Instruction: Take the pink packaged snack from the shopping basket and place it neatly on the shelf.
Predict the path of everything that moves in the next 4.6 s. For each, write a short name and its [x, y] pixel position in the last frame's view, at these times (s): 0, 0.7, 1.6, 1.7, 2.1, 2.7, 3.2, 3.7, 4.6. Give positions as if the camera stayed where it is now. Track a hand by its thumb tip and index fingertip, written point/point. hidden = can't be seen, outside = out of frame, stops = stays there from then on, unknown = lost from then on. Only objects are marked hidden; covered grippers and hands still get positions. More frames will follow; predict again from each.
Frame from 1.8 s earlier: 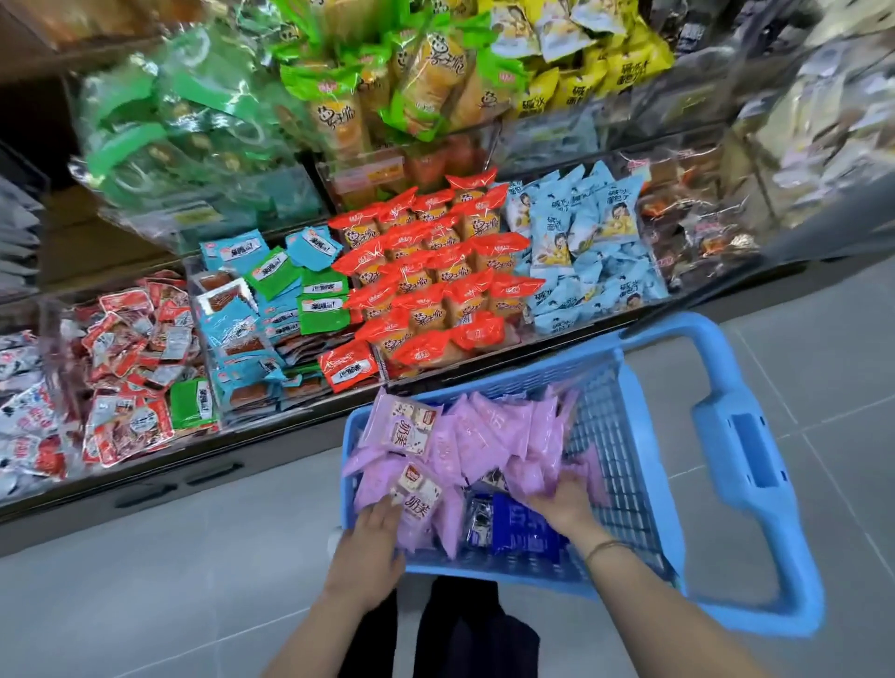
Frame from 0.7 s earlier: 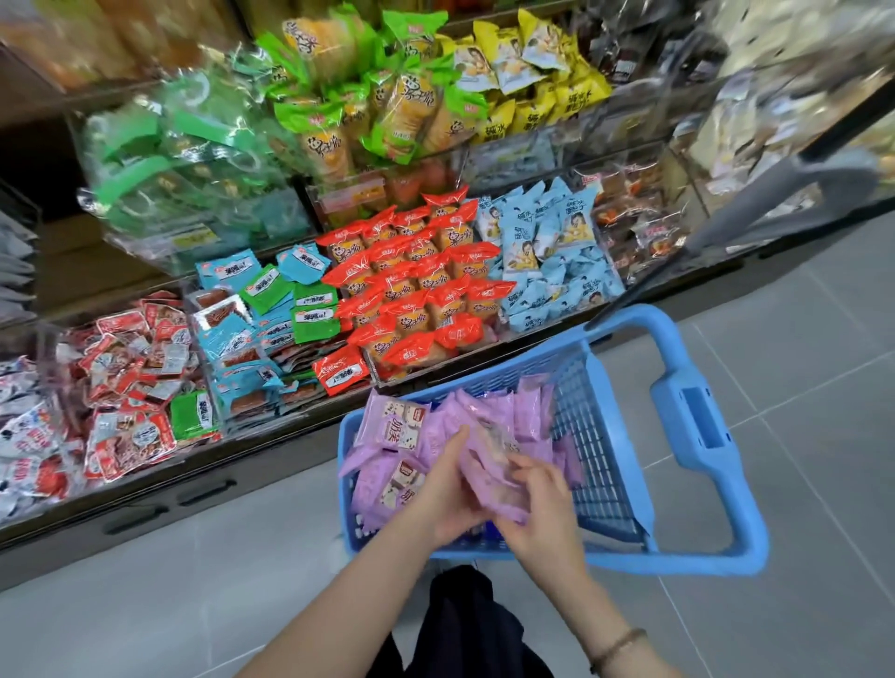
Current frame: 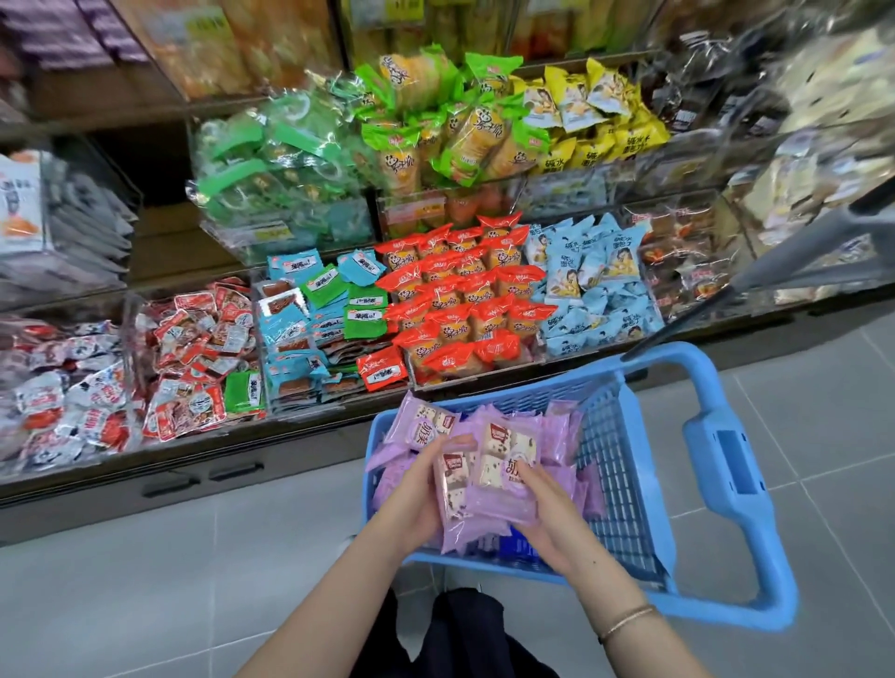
stack of pink snack packets: [487, 478] [419, 499] [367, 496] [389, 493] [407, 501] [367, 502] [287, 549] [302, 547] outside
pink snack packet: hidden hidden [474, 503] [470, 482] [423, 471] [357, 478] [272, 527] [283, 531] outside
pink snack packet: [428, 487] [428, 487] [428, 487] [428, 487] [428, 487] [428, 487] [424, 498] [465, 514] [225, 443]
left hand: [451, 432]/[482, 440] [417, 477]/[423, 477] [355, 476]/[373, 473] [376, 473]/[388, 467] [396, 472]/[420, 469] [372, 485]/[380, 476] [284, 530]/[295, 518] [300, 529]/[308, 516] outside/[22, 461]
right hand: [511, 464]/[504, 456] [482, 464]/[462, 473] [494, 488]/[489, 504] [490, 480]/[488, 476] [439, 484]/[430, 466] [460, 493]/[457, 493] [419, 509]/[424, 519] [464, 525]/[462, 527] [264, 458]/[249, 452]

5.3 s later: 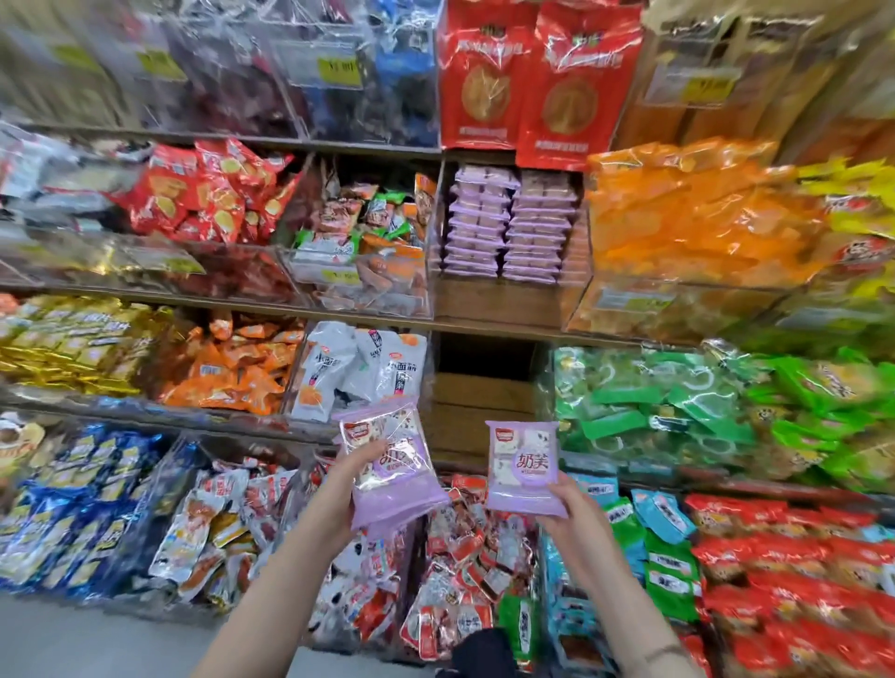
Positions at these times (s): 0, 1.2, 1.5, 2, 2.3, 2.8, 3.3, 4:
stack of pink snack packets: [390, 464] [365, 360] [389, 366] [380, 383] [374, 378] [399, 368] [391, 393] [391, 400]
pink snack packet: [387, 454] [351, 336] [378, 345] [499, 302] [514, 292] stops
pink snack packet: [524, 467] [457, 287] [457, 287] [457, 287] [457, 287] [457, 287] [457, 287] hidden
pink snack packet: hidden hidden hidden hidden hidden hidden [471, 356] [466, 282]
left hand: [388, 444]/[394, 438] [357, 327]/[366, 331] [387, 328]/[395, 332] [374, 350]/[384, 360] [350, 356]/[367, 351] [386, 348]/[405, 351] [377, 378]/[388, 369] [377, 398]/[393, 390]
right hand: [542, 486]/[526, 467] [452, 320]/[453, 327] [398, 363]/[406, 372] [510, 320]/[512, 327] [526, 305]/[533, 316] [416, 348]/[422, 357] [490, 357]/[481, 353] [488, 284]/[492, 291]

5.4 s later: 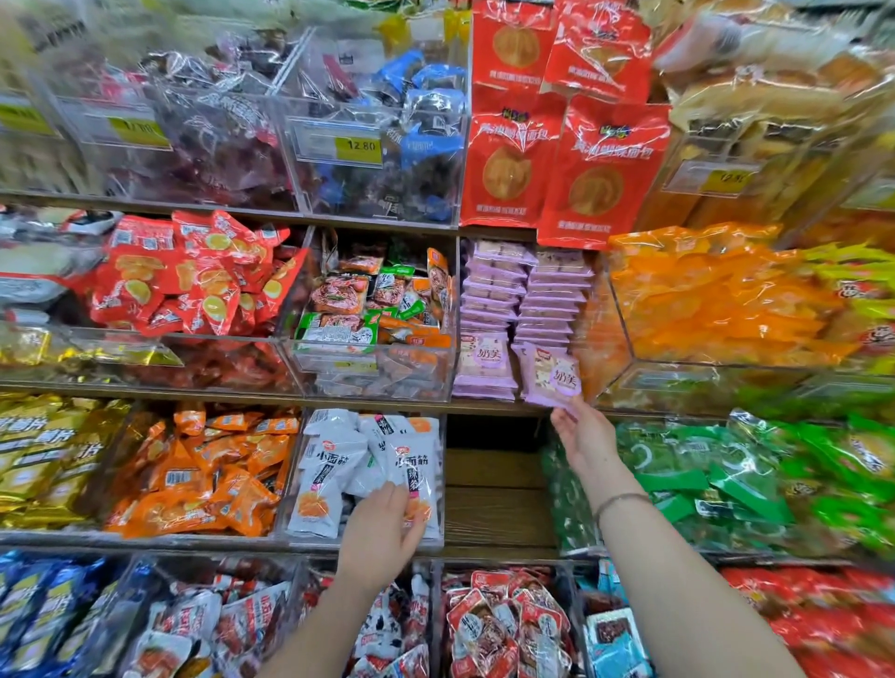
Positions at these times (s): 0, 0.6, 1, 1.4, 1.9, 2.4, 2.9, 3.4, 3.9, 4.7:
left hand: [421, 508]/[408, 515] [419, 511]/[410, 515] [418, 516]/[409, 518] [433, 577]/[430, 570] outside outside outside outside outside outside
right hand: [571, 397]/[565, 395] [545, 405]/[543, 410] [536, 398]/[535, 406] [555, 515]/[547, 509] outside outside outside outside outside outside

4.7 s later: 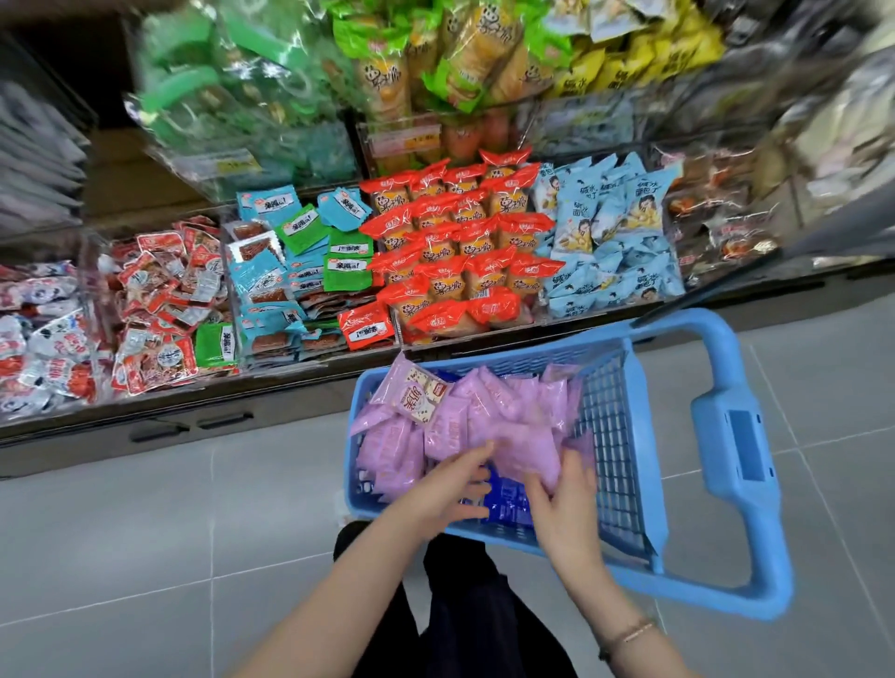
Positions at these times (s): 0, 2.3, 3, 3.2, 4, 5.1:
stack of pink snack packets: [526, 452] [371, 487] [340, 455] [231, 456] outside outside
pink snack packet: hidden [553, 452] [368, 448] [231, 459] [13, 255] outside
left hand: [492, 444]/[498, 454] [361, 469]/[375, 459] [340, 433]/[370, 430] [230, 440]/[259, 434] outside outside
right hand: [530, 474]/[542, 449] [552, 468]/[560, 471] [412, 477]/[381, 472] [279, 481]/[242, 476] [80, 273]/[78, 280] outside

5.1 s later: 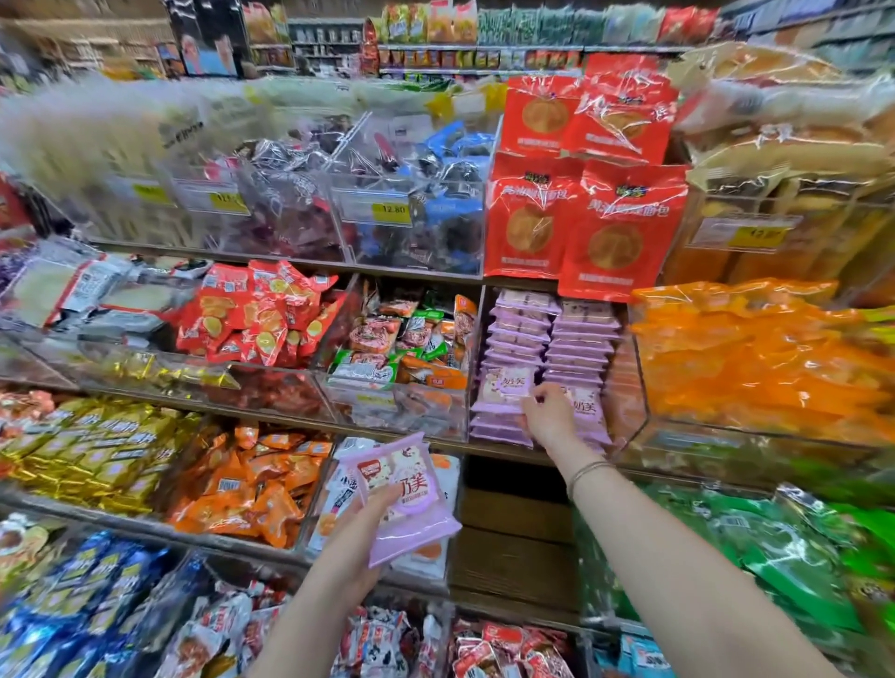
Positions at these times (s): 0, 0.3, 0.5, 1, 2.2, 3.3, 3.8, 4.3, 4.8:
stack of pink snack packets: [403, 496] [414, 487] [432, 482] [446, 485] [472, 477] [506, 386] stops
pink snack packet: hidden hidden hidden [517, 469] [577, 400] stops
left hand: [404, 489]/[408, 482] [414, 478]/[420, 475] [424, 461]/[437, 460] [418, 453]/[445, 461] [457, 462]/[476, 467] [455, 391]/[441, 390] [456, 392]/[440, 392] [456, 393]/[440, 388] outside
right hand: [526, 398]/[529, 395] [520, 399]/[537, 397] [481, 437]/[487, 454] [552, 468]/[539, 469] [469, 502]/[469, 487] [550, 413]/[556, 386] [501, 410]/[522, 373] [493, 417]/[512, 358] [586, 653]/[587, 634]

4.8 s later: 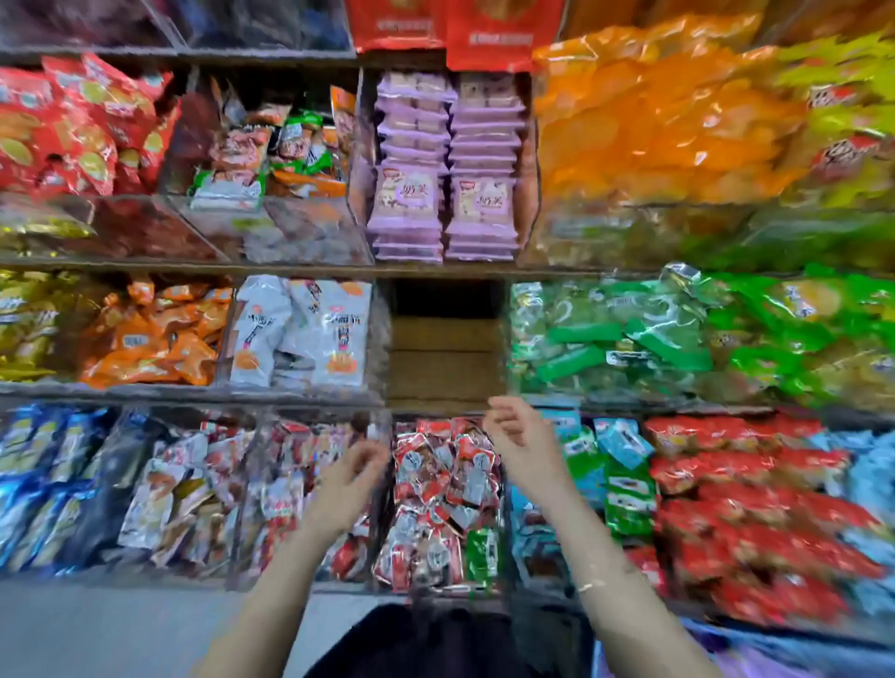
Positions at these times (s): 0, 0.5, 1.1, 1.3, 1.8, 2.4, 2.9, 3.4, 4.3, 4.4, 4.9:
pink snack packet: hidden [671, 658] [671, 658] [671, 658] [671, 658] [671, 658] [671, 658] [671, 658] outside outside outside
left hand: [385, 455]/[388, 461] outside outside outside outside outside outside outside outside outside outside
right hand: [480, 421]/[481, 406] outside outside outside outside outside outside outside outside outside [631, 667]/outside

